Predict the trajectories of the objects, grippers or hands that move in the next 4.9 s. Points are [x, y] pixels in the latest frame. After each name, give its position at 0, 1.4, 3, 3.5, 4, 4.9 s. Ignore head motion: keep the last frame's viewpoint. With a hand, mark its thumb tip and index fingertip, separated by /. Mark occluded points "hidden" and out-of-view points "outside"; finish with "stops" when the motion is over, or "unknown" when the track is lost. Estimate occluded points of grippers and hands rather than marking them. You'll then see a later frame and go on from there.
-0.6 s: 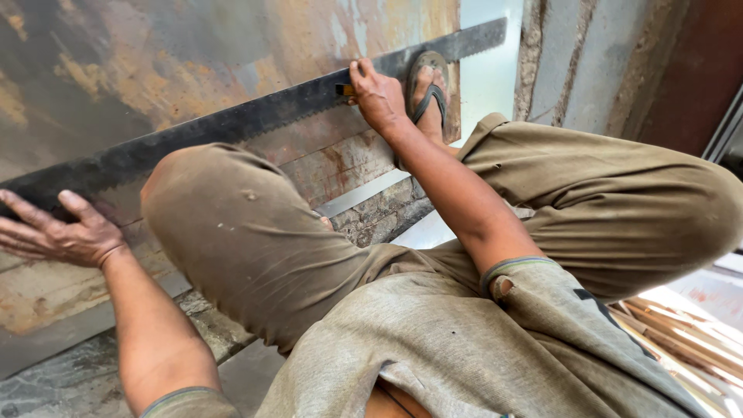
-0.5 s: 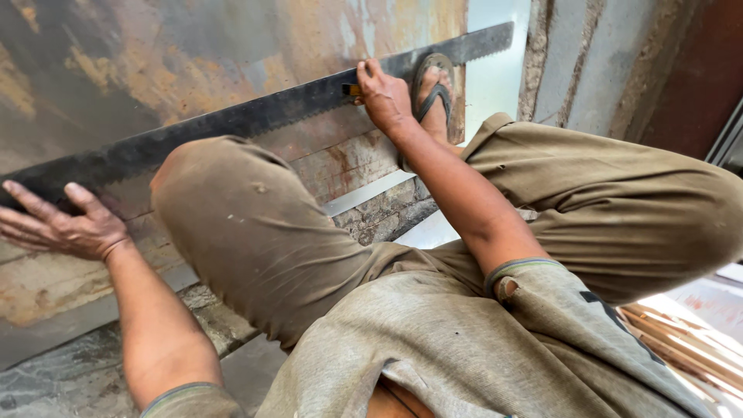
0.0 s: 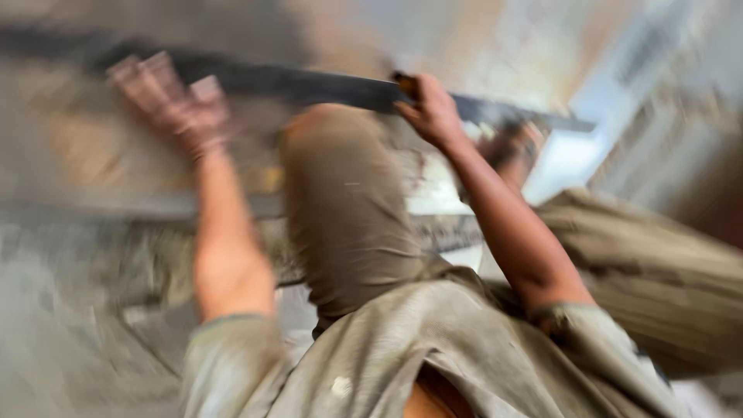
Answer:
long dark saw blade: [279, 84] [249, 126] [310, 97] [324, 94] [317, 92] [267, 128]
small yellow and black utility knife: [405, 82] hidden hidden [469, 125] [470, 122] [309, 89]
left hand: [199, 75]/[147, 51] [221, 119]/[171, 99] unknown
right hand: [401, 106]/[413, 83] [179, 80]/[143, 65] [491, 137]/[485, 117] [467, 134]/[481, 105] [470, 130]/[482, 102] [315, 101]/[314, 96]

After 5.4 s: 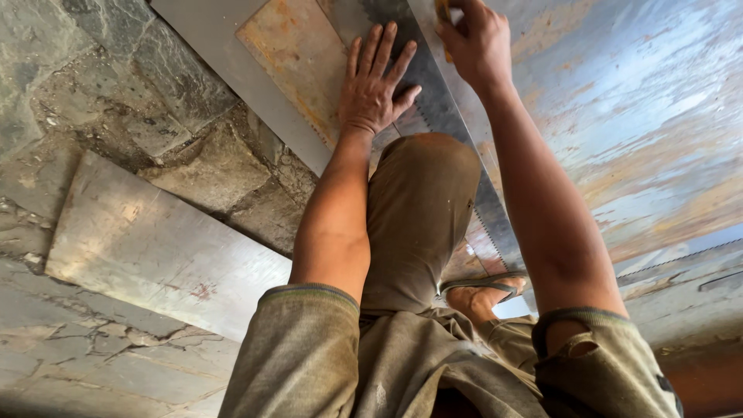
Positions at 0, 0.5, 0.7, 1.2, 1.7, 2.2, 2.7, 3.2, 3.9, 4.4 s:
long dark saw blade: [439, 107] [442, 108] [458, 104] [488, 116] [509, 165] [526, 205] [558, 218] [608, 166] [599, 174] [620, 213]
small yellow and black utility knife: [443, 14] hidden hidden hidden hidden hidden [586, 275] [551, 278] [457, 245] [469, 265]
left hand: [419, 88]/[412, 43] [425, 87]/[419, 38] [426, 70]/[414, 31] [438, 41]/outside unknown
right hand: [443, 23]/[449, 7] [447, 76]/[441, 41] [522, 192]/[519, 161] [545, 256]/[547, 231] [573, 340]/[571, 330] [554, 273]/[573, 268] [585, 275]/[584, 283] [544, 275]/[546, 280] [454, 245]/[456, 250] [472, 259]/[468, 265]

